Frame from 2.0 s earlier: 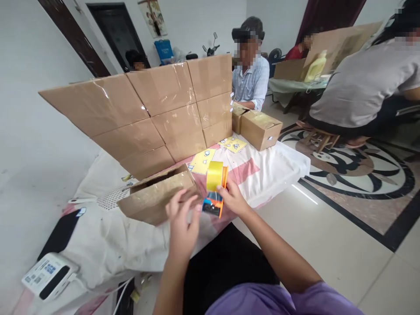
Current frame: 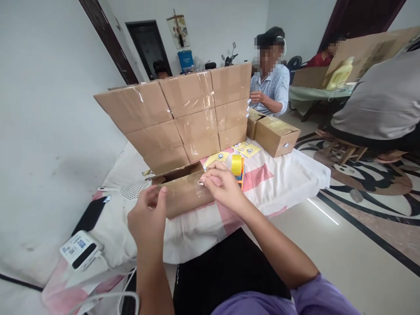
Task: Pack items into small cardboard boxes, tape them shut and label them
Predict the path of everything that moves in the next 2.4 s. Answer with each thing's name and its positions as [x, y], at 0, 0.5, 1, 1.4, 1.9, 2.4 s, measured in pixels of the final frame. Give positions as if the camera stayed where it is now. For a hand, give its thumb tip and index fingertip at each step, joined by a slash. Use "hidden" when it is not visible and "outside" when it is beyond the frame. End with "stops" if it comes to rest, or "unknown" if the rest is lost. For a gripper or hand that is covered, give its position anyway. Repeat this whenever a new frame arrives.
small blue and white sticker: hidden hidden hidden [214, 169] [203, 198] [208, 179]
strip of clear tape: [182, 186] [168, 181] [174, 179] stops
left hand: [167, 187]/[161, 183] [166, 194]/[171, 180] [169, 194]/[177, 188] [169, 194]/[175, 187] [207, 199]/[207, 199] [178, 182]/[178, 178]
right hand: [199, 178]/[199, 185] [175, 179]/[178, 183] [207, 158]/[211, 154] [210, 165]/[214, 167] [209, 195]/[207, 199] [205, 176]/[213, 180]

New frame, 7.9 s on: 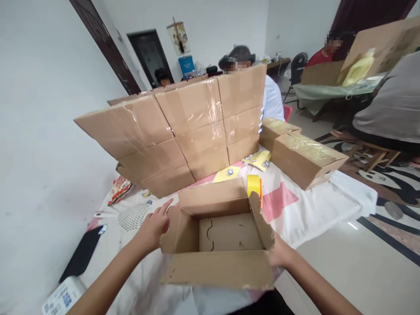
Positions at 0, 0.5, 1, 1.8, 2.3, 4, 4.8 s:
orange and blue tape dispenser with yellow roll: [255, 188] [255, 188] [255, 188] [255, 188] [251, 200] [256, 204] [243, 246]
small cardboard box: [218, 234] [213, 247] [199, 275] [199, 228] [199, 228] [198, 248] [199, 233]
pastel wet wipes pack: hidden hidden [206, 253] [194, 225] hidden hidden hidden
strip of clear tape: hidden hidden hidden hidden hidden outside [176, 260]
right hand: [248, 258]/[248, 209] [246, 265]/[243, 214] [234, 266]/[226, 215] [221, 203]/[218, 180] [255, 196]/[253, 190] [258, 196]/[265, 183] [189, 214]/[191, 217]

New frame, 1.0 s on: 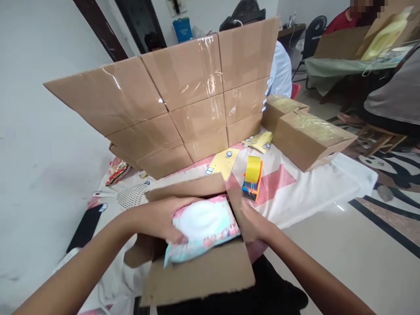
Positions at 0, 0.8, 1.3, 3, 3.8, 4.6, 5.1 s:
orange and blue tape dispenser with yellow roll: [253, 178] [253, 178] [250, 180] [253, 183] [261, 224] stops
small cardboard box: [196, 245] [195, 205] [196, 205] [193, 223] [195, 209] [184, 219] [178, 225]
pastel wet wipes pack: [201, 227] [190, 202] hidden hidden hidden hidden hidden
strip of clear tape: hidden hidden hidden [162, 307] [171, 227] [161, 241] [161, 241]
left hand: [182, 237]/[202, 203] [162, 216]/[153, 205] [199, 213]/[191, 195] [168, 244]/[155, 232] [179, 208]/[179, 190] [183, 232]/[184, 215] [176, 236]/[177, 220]
right hand: [229, 238]/[223, 193] [218, 181]/[216, 158] [253, 175]/[252, 170] [257, 174]/[265, 163] [184, 192]/[187, 195] [209, 148]/[211, 142] unknown

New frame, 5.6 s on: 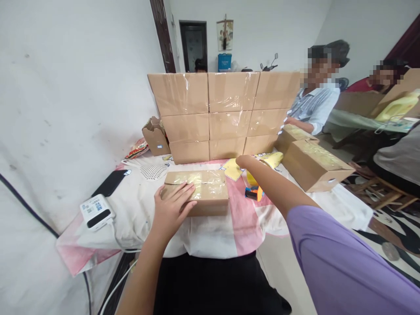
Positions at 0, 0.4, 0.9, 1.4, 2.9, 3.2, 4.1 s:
small blue and white sticker: hidden [224, 175] [217, 204] [221, 201] [221, 217] [222, 217] [201, 196]
left hand: [193, 199]/[197, 187] [208, 192]/[206, 183] [209, 198]/[211, 195] [219, 212]/[226, 212] [218, 226]/[220, 223] [216, 227]/[221, 228] [194, 204]/[197, 206]

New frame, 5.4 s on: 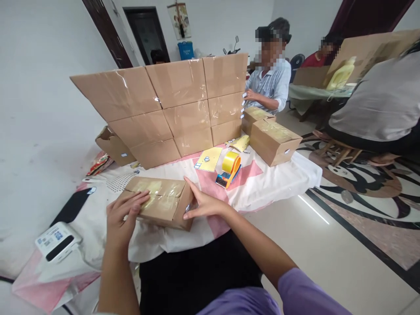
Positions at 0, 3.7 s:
left hand: [139, 203]/[150, 198] [40, 130]/[57, 138]
right hand: [186, 223]/[183, 178] [170, 183]/[176, 159]

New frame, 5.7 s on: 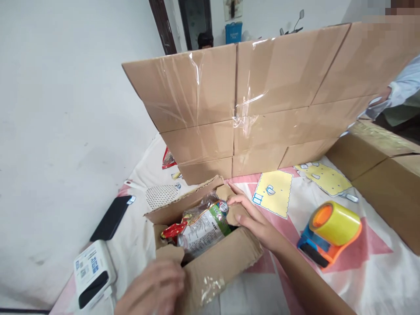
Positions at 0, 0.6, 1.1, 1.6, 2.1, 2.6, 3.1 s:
small cardboard box: [203, 241] [192, 247] [188, 247] [186, 261] [186, 230] [191, 226] [194, 225]
red and green snack bag: [199, 227] [190, 236] [190, 236] [190, 236] [190, 236] [190, 236] hidden
left hand: [174, 270]/[181, 256] [154, 231]/[153, 220] [141, 231]/[138, 226] outside/[145, 236] [163, 241]/[172, 227] [201, 245]/[199, 220] [201, 231]/[197, 216]
right hand: [236, 214]/[228, 207] [234, 246]/[218, 217] [230, 230]/[212, 210] [220, 208]/[209, 192] [221, 207]/[213, 192] [377, 248]/[375, 241] [321, 234]/[318, 221]

